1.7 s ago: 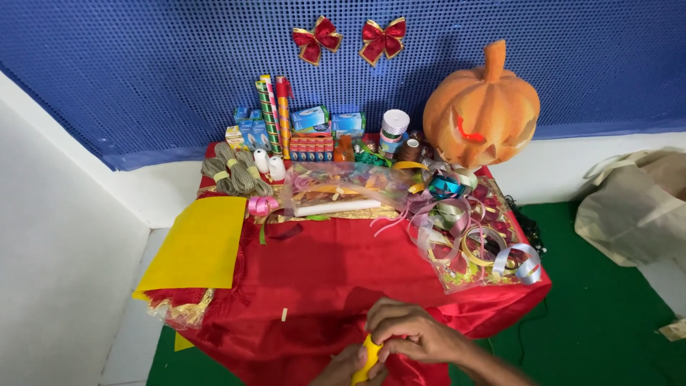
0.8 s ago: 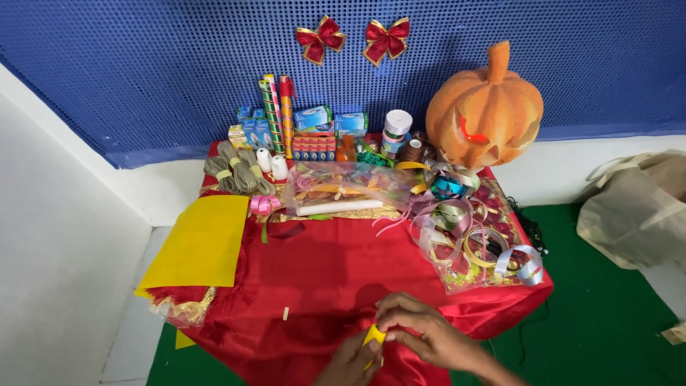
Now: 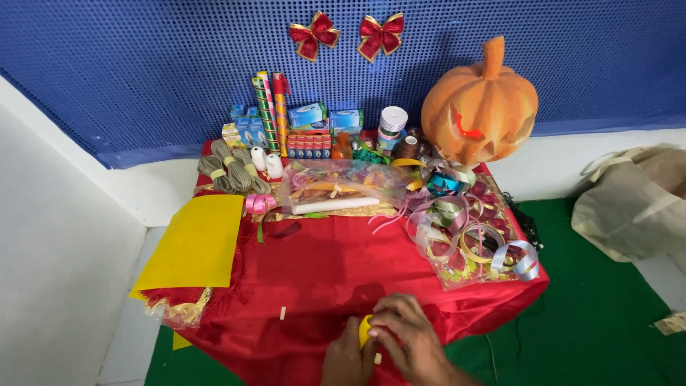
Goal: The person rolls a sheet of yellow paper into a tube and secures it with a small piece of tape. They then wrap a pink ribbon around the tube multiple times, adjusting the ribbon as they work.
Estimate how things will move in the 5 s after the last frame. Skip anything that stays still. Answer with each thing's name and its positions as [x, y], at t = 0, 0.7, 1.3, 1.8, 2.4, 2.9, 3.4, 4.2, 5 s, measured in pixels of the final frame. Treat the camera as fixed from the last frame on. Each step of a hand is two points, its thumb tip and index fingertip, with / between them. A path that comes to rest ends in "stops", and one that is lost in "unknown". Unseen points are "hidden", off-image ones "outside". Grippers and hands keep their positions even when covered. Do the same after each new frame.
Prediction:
yellow paper tube: [364, 335] [366, 354] [364, 342] [331, 308] [313, 288] [327, 278] [340, 274] [328, 264] [315, 257]
left hand: [373, 336]/[361, 324] [369, 345]/[372, 370] [372, 327]/[369, 355] [315, 252]/[331, 264] [278, 239]/[297, 251] [274, 257]/[298, 247] [296, 269]/[302, 255] [310, 265]/[317, 256] [307, 243]/[315, 243]
right hand: [374, 329]/[371, 323] [377, 340]/[376, 337] [377, 324]/[374, 322] [364, 322]/[346, 314] [358, 346]/[354, 311] [370, 311]/[374, 295] [388, 287]/[387, 273] [383, 283]/[383, 273] [471, 209]/[483, 207]

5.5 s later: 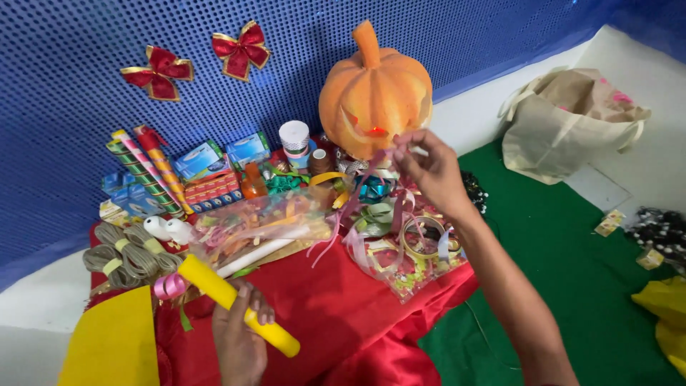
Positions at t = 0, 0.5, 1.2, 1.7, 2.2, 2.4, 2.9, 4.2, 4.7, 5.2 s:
yellow paper tube: [241, 308] [237, 218] [181, 258] [146, 333] [246, 382] outside outside [279, 365] outside outside
long pink ribbon: [375, 177] [294, 185] [328, 170] [387, 273] [312, 345] [319, 344] [335, 345] [365, 310] [343, 348] [332, 344]
left hand: [247, 288]/[246, 291] [260, 195]/[274, 173] [220, 244]/[219, 246] [190, 326]/[185, 324] [281, 371]/[280, 375] [260, 379]/[266, 370] [271, 381]/[288, 371] [224, 354]/[281, 340] [218, 378]/[228, 359] [297, 375]/[294, 363]
right hand: [397, 154]/[395, 144] [286, 185]/[263, 174] [404, 112]/[409, 107] [504, 247]/[505, 237] [290, 376]/[291, 376] [303, 373]/[304, 375] [317, 354]/[322, 365] [333, 314]/[331, 311] [330, 367]/[334, 366] [317, 362]/[316, 364]

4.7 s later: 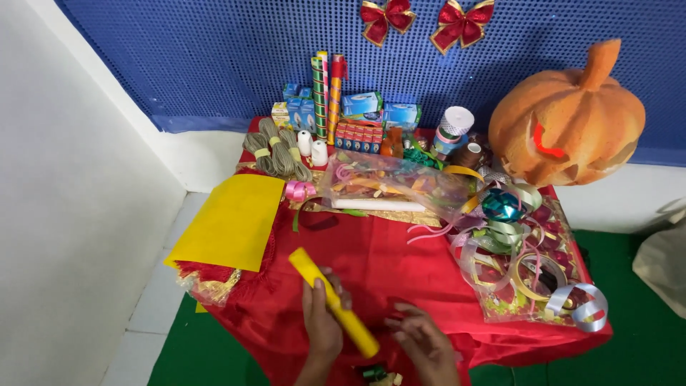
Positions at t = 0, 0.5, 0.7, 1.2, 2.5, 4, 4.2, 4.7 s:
yellow paper tube: [336, 305] [367, 322] [373, 324] [380, 328] stops
left hand: [318, 281]/[329, 272] [382, 318]/[379, 308] [387, 322]/[382, 307] [387, 328]/[390, 313] [387, 324]/[392, 324] [396, 334]/[390, 313] [395, 335]/[388, 310] [381, 327]/[391, 331]
right hand: [400, 332]/[404, 333] [407, 319]/[403, 320] [402, 316]/[395, 318] [400, 315]/[401, 322] [400, 328]/[403, 329] [406, 328]/[407, 323] [401, 329]/[406, 327] [396, 339]/[400, 324]

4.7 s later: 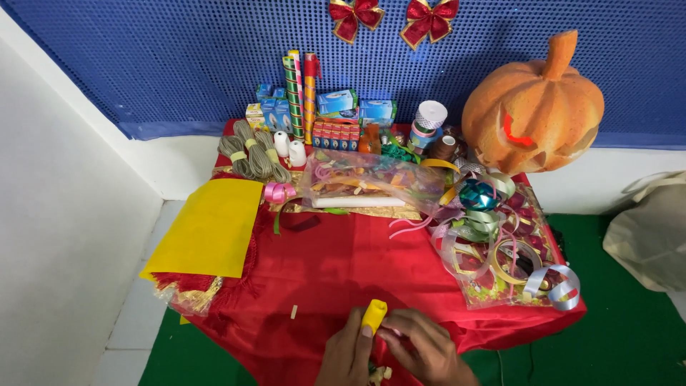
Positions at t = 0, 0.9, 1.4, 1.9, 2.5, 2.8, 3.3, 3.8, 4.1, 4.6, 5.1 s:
yellow paper tube: [369, 327] [371, 330] [372, 331] [374, 334] [375, 340] [376, 342] [378, 346] [380, 343] [379, 337] [380, 336] [377, 344]
long pink ribbon: [382, 331] [388, 326] [388, 326] [389, 322] [388, 322] [391, 324] hidden hidden hidden hidden [396, 338]
left hand: [366, 325]/[377, 328] [373, 330]/[382, 326] [375, 331]/[383, 324] [390, 333]/[387, 328] [371, 319]/[392, 331] [377, 322]/[393, 332] [371, 327]/[399, 339] [375, 328]/[395, 345] [380, 327]/[393, 341] [380, 326]/[392, 343] [376, 330]/[402, 328]
right hand: [381, 336]/[385, 321] [399, 325]/[391, 323] [391, 334]/[388, 325] [390, 325]/[390, 321] [391, 320]/[387, 317] [391, 331]/[391, 325] [401, 340]/[393, 333] [402, 339]/[395, 332] [406, 352]/[394, 333] [399, 362]/[391, 334] [396, 336]/[402, 320]

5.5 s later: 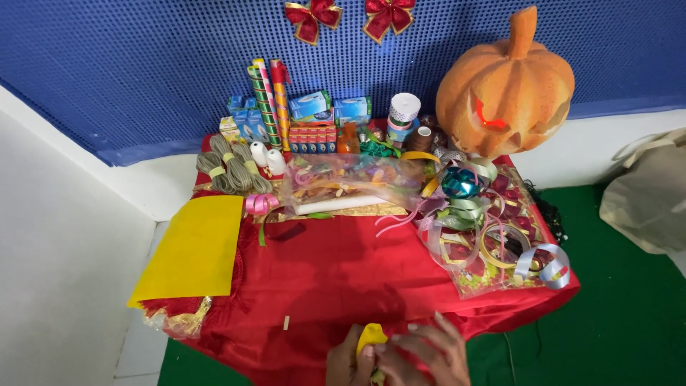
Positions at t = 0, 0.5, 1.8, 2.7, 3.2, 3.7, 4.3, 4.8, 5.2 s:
yellow paper tube: [369, 344] [363, 349] [371, 354] [369, 347] [368, 351] [370, 355] [382, 353] [381, 345] [384, 316]
long pink ribbon: hidden hidden [387, 358] [383, 356] [380, 351] [383, 344] [378, 329] [356, 338] [337, 345]
left hand: [369, 346]/[373, 345] [367, 351]/[371, 341] [371, 355]/[379, 358] [368, 343]/[384, 353] [368, 343]/[383, 354] [367, 346]/[393, 338] [381, 343]/[385, 361] [381, 331]/[378, 356] [377, 323]/[377, 334]
right hand: [391, 355]/[386, 345] [375, 352]/[372, 340] [391, 352]/[378, 348] [379, 360]/[379, 331] [380, 349]/[379, 350] [380, 344]/[378, 340] [384, 328]/[370, 333] [352, 324]/[348, 321] [327, 348]/[313, 338]

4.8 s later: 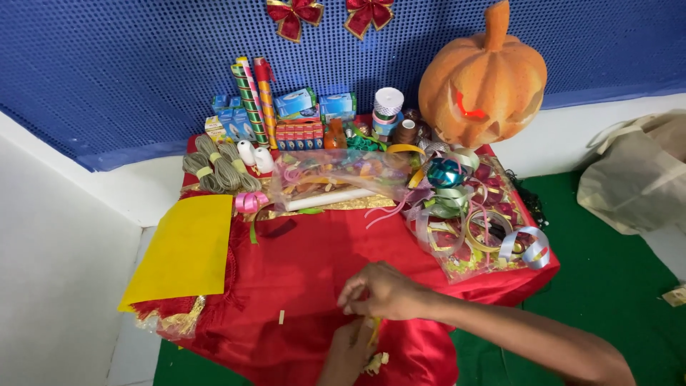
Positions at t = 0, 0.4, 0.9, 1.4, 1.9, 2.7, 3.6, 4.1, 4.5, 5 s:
yellow paper tube: [373, 332] [375, 304] [359, 293] [300, 233] [337, 248] [337, 257] [334, 251] [336, 260] [334, 285] [336, 295]
long pink ribbon: [348, 326] [330, 334] [309, 344] [368, 314] [371, 331] [378, 328] [376, 328] [377, 332] stops
left hand: [373, 319]/[371, 343] [369, 311]/[369, 322] [359, 291]/[366, 290] [303, 232]/[304, 221] [341, 258]/[333, 231] [341, 260]/[337, 238] [339, 256]/[334, 234] [326, 254]/[340, 250] [329, 250]/[343, 270] [322, 255]/[346, 271]
right hand: [344, 312]/[340, 309] [321, 336]/[306, 327] unknown

